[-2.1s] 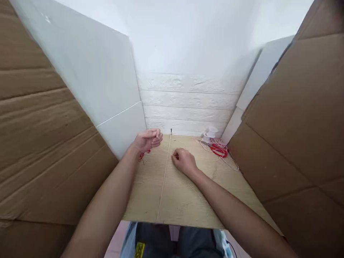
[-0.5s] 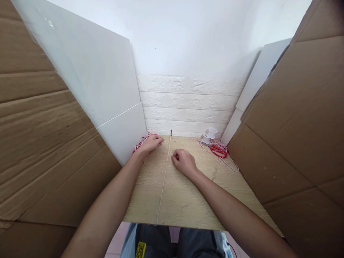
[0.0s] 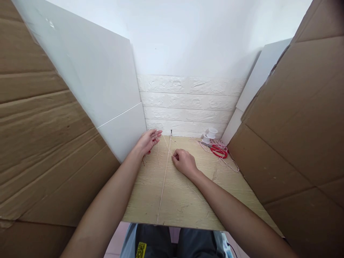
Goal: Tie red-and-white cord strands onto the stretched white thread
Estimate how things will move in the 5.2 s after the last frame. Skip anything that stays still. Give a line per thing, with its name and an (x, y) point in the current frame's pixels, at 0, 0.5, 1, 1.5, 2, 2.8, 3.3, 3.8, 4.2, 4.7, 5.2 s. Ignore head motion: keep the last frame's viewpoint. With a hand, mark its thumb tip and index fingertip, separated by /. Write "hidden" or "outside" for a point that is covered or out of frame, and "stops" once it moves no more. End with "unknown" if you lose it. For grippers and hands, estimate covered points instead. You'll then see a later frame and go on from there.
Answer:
thin pale cord strand: (164, 145) (166, 146) (169, 153) (169, 152) (162, 151) (167, 148) (169, 148) (169, 150) (169, 153) stops
left hand: (157, 131)/(156, 131) (163, 139)/(161, 143) (168, 155)/(167, 155) (168, 152)/(165, 153) (165, 138)/(163, 143) (165, 137)/(165, 134) (166, 145)/(168, 143) (165, 150)/(166, 149) (166, 153)/(165, 155) (165, 154)/(165, 156) (162, 153)/(161, 155)
right hand: (174, 157)/(175, 159) (174, 157)/(175, 159) (174, 157)/(175, 158) (174, 157)/(175, 159) (174, 156)/(175, 157) (177, 154)/(177, 156) (177, 151)/(177, 148) (176, 153)/(174, 148) (175, 157)/(172, 152) (174, 156)/(172, 157) (175, 157)/(174, 157)

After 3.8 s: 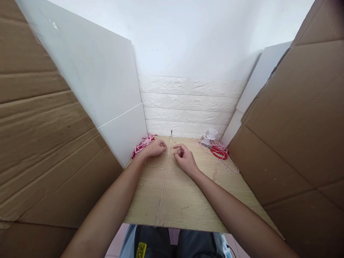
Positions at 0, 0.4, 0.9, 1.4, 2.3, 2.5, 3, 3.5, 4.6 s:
left hand: (165, 150)/(166, 150) (166, 154)/(165, 156) (165, 155)/(165, 157) (163, 154)/(161, 155) (161, 152)/(159, 154) (163, 153)/(163, 156) (165, 148)/(165, 150) (167, 150)/(166, 153) (166, 151)/(164, 153)
right hand: (176, 154)/(174, 149) (175, 158)/(173, 152) (174, 157)/(172, 158) (176, 157)/(174, 158) (177, 157)/(175, 157) (176, 156)/(174, 158) (175, 154)/(173, 155) (173, 151)/(170, 153) (172, 154)/(172, 155)

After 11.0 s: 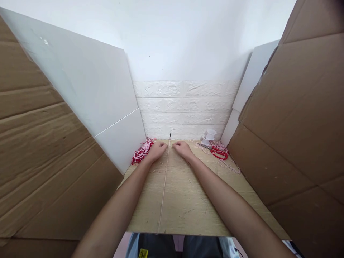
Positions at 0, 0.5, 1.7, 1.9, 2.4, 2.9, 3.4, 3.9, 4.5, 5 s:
right hand: (174, 146)/(172, 147) (171, 146)/(169, 147) (174, 147)/(173, 148) (174, 146)/(173, 148) (174, 146)/(173, 147) (174, 147)/(171, 145) (174, 146)/(171, 145) (179, 135)/(175, 137) (178, 144)/(180, 158) (182, 147)/(181, 152)

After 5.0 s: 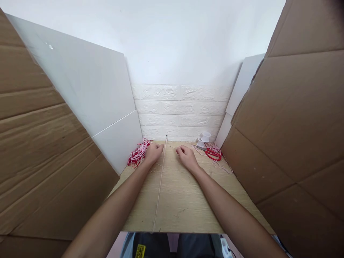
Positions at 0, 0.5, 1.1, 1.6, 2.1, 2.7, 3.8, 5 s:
thin pale cord strand: (169, 146) (168, 151) (166, 151) (165, 150) (166, 151) (164, 152) (165, 152) (174, 150)
left hand: (163, 145)/(159, 153) (164, 149)/(165, 154) (163, 148)/(166, 150) (166, 149)/(167, 151) (167, 150)/(166, 154) (163, 150)/(162, 155) (161, 148)/(160, 153) (160, 148)/(159, 153)
right hand: (178, 148)/(177, 154) (173, 152)/(170, 153) (166, 153)/(167, 156) (166, 151)/(164, 154) (164, 154)/(163, 157) (164, 158)/(162, 160) (169, 154)/(167, 156) (193, 143)/(189, 150)

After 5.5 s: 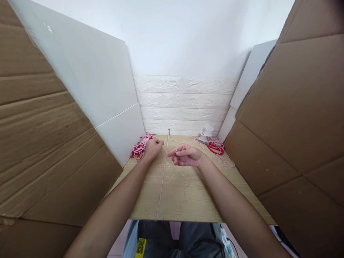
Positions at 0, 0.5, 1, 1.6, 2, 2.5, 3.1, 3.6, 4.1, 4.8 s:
thin pale cord strand: (172, 149) (171, 149) (171, 147) (171, 143) (179, 143) (180, 144) (173, 141) (168, 145) stops
left hand: (163, 142)/(161, 147) (162, 142)/(162, 146) (160, 141)/(160, 145) (159, 139)/(160, 140) (178, 144)/(177, 144) (179, 145)/(179, 148) (168, 137)/(169, 139) (167, 136)/(167, 138) (167, 137)/(167, 139) (174, 144)/(171, 149)
right hand: (177, 154)/(169, 157) (176, 152)/(180, 158) (181, 153)/(186, 155) (185, 150)/(186, 150) (180, 138)/(182, 137) (184, 136)/(185, 135) (179, 140)/(178, 142) (167, 153)/(171, 160) (177, 149)/(179, 152) (170, 148)/(169, 141)

